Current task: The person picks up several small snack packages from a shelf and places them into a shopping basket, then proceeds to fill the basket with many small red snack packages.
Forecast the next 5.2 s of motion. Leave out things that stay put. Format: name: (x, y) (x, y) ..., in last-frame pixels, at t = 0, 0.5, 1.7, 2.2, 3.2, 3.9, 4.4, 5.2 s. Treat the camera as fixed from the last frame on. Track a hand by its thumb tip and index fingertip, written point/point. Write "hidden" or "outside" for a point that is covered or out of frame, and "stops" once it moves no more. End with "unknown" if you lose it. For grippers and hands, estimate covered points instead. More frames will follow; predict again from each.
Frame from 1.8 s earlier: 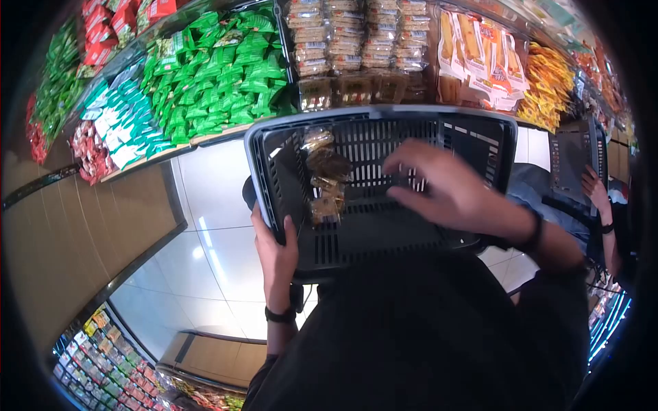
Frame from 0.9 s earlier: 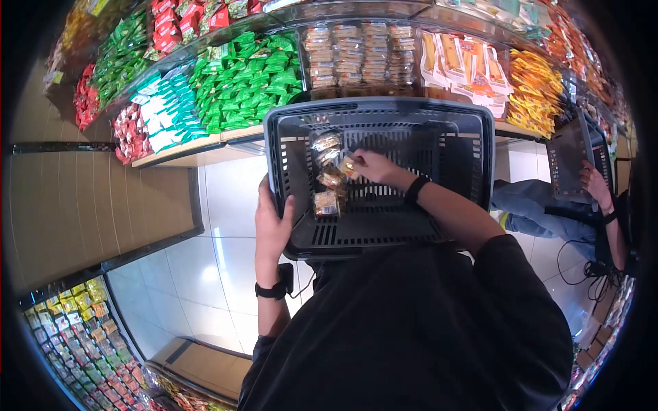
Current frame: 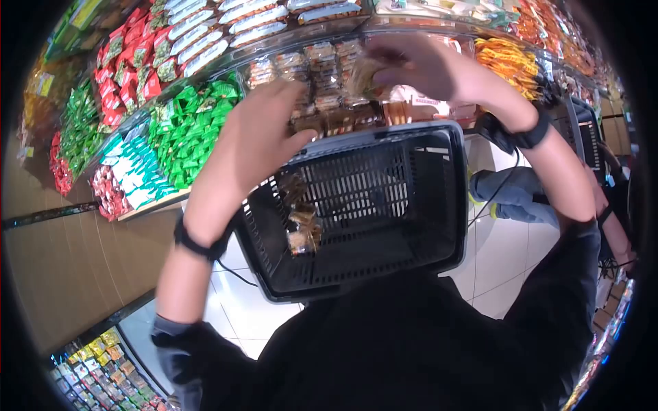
small clear-wrapped golden snack pack: (366, 80) (349, 109) (348, 115) (343, 111) (344, 116) (332, 112) (328, 115) hidden
left hand: (307, 131)/(305, 90) (308, 131)/(320, 111) (341, 127)/(342, 113) (335, 100)/(344, 106) (332, 134)/(337, 117) (306, 137)/(317, 105) (293, 130)/(312, 112) (255, 256)/(248, 244)
right hand: (379, 74)/(373, 58) (374, 104)/(361, 97) (375, 111)/(364, 109) (367, 109)/(360, 108) (367, 115)/(369, 113) (358, 108)/(337, 106) (355, 114)/(333, 107) (335, 249)/(331, 221)

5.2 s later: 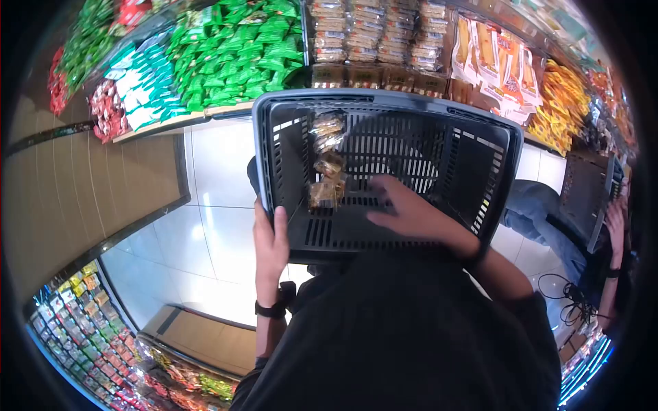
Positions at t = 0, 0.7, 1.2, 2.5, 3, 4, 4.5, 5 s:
small clear-wrapped golden snack pack: (329, 166) (338, 188) (318, 211) (289, 236) (289, 236) (341, 268) (319, 232) (284, 201)
small clear-wrapped golden snack pack: (328, 128) (328, 128) hidden (331, 127) (331, 126) (403, 286) (371, 217) (348, 37)
left hand: (275, 206)/(267, 190) (289, 230)/(268, 211) (319, 207)/(304, 185) (297, 235)/(282, 204) (298, 236)/(278, 199) (316, 233)/(376, 230) (351, 236)/(344, 212) (267, 222)/(301, 204)
right hand: (371, 217)/(371, 184) (332, 205)/(345, 179) (390, 239)/(403, 192) (312, 149)/(316, 144) (314, 116)/(317, 125) (456, 279)/(447, 294) (414, 215)/(396, 151) (341, 35)/(340, 25)

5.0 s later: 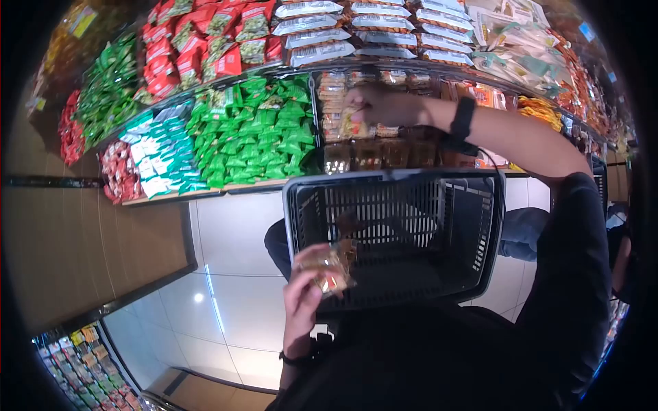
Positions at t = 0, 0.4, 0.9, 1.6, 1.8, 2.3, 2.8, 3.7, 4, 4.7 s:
small clear-wrapped golden snack pack: (329, 271) (327, 261) (331, 257) (377, 255) (388, 136) (371, 126) stops
small clear-wrapped golden snack pack: (355, 121) (338, 128) (337, 130) (346, 137) (346, 137) hidden hidden (340, 128) stops
left hand: (314, 288)/(334, 271) (323, 278)/(335, 262) (326, 270)/(339, 258) (371, 259)/(340, 207) (356, 213)/(345, 175) (353, 153)/(349, 136) (350, 155)/(346, 137) (345, 152)/(338, 138) (319, 240)/(318, 239) (336, 283)/(339, 247)
right hand: (350, 121)/(347, 109) (336, 121)/(336, 109) (336, 126)/(336, 115) (382, 247)/(377, 224) (400, 131)/(398, 120) (374, 121)/(372, 108) (372, 122)/(367, 112) (368, 135)/(362, 112) (421, 200)/(414, 174) (357, 230)/(340, 214)

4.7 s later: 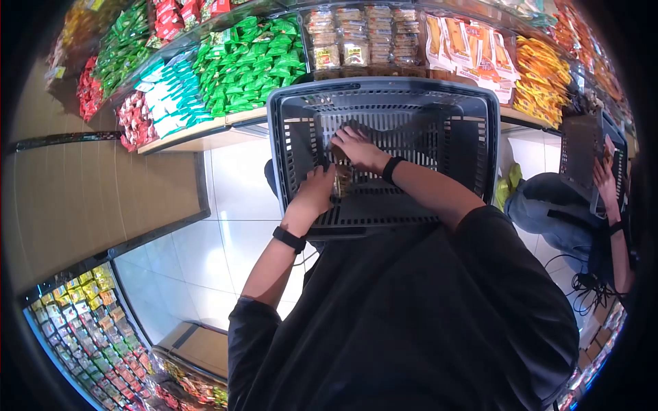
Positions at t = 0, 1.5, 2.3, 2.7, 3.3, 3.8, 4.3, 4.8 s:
small clear-wrapped golden snack pack: (340, 152) (394, 37) (387, 55) stops
left hand: (327, 206)/(331, 168) (291, 161)/(283, 149) (293, 168)/(275, 149) (294, 168)/(274, 148) (295, 172)/(275, 150) (298, 184)/(274, 163) (279, 192)/(272, 190) (279, 187)/(274, 175)
right hand: (353, 157)/(335, 140) (398, 43)/(393, 27) (390, 53)/(385, 42) (385, 57)/(385, 46) (385, 51)/(372, 36) (409, 50)/(393, 39) (348, 199)/(333, 167) (331, 174)/(333, 198)

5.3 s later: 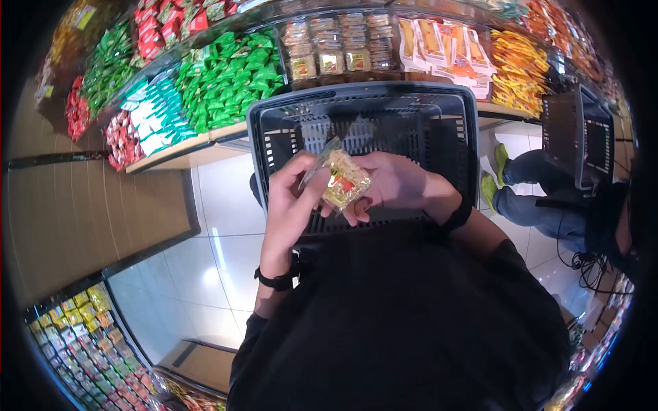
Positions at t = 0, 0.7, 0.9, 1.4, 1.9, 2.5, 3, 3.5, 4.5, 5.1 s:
small clear-wrapped golden snack pack: (342, 180) (387, 46) (384, 44) (384, 58) stops
small clear-wrapped golden snack pack: hidden (324, 182) (324, 182) (324, 182) (324, 182) (324, 182) (324, 182) (313, 187) (402, 165) (407, 140)
small clear-wrapped golden snack pack: hidden (320, 196) (320, 196) (320, 196) (320, 196) (320, 196) (320, 196) (313, 201) (385, 160) (337, 141)
left hand: (328, 173)/(330, 179) (349, 86)/(338, 63) (344, 59)/(346, 42) (354, 55)/(360, 46) (348, 54)/(353, 49) (337, 53)/(347, 46) (261, 191)/(249, 175) (279, 216)/(262, 200) (404, 181)/(394, 126) (311, 115)/(329, 109)
right hand: (348, 158)/(327, 198) (405, 51)/(399, 35) (388, 37)/(379, 20) (391, 50)/(396, 44) (388, 52)/(380, 45) (392, 41)/(385, 30) (372, 217)/(355, 191) (314, 204)/(306, 183) (394, 197)/(384, 140) (408, 170)/(393, 101)

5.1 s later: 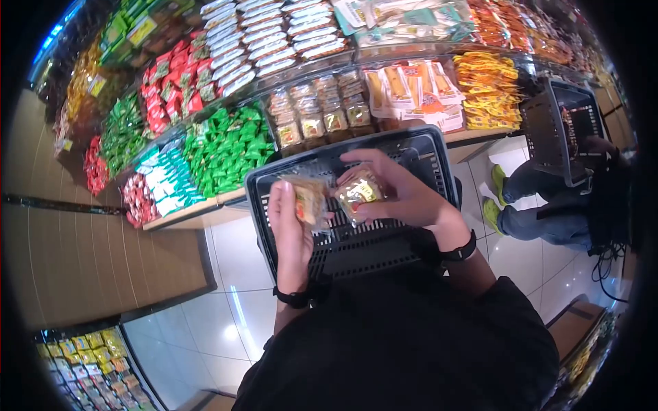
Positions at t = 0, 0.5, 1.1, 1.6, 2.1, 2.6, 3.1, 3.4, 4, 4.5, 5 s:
small clear-wrapped golden snack pack: (360, 192) (333, 171) (285, 109) (282, 112) stops
small clear-wrapped golden snack pack: (306, 201) (274, 206) (271, 239) (272, 235) (274, 235) (273, 224) (291, 177) (306, 103) stops
left hand: (284, 183)/(300, 176) (264, 211)/(254, 189) (264, 240)/(258, 223) (263, 235)/(258, 218) (264, 236)/(260, 218) (265, 235)/(254, 205) (286, 208)/(266, 168) (263, 243)/(240, 222) (275, 248)/(254, 227) (275, 247)/(261, 232) (280, 246)/(273, 234)
right hand: (362, 218)/(345, 162) (340, 176)/(331, 149) (284, 109)/(280, 97) (281, 110)/(278, 102) (286, 110)/(278, 104) (280, 111)/(272, 99) (288, 172)/(283, 158) (310, 104)/(307, 92) (307, 103)/(302, 84) (442, 194)/(459, 152) (446, 220)/(457, 210)

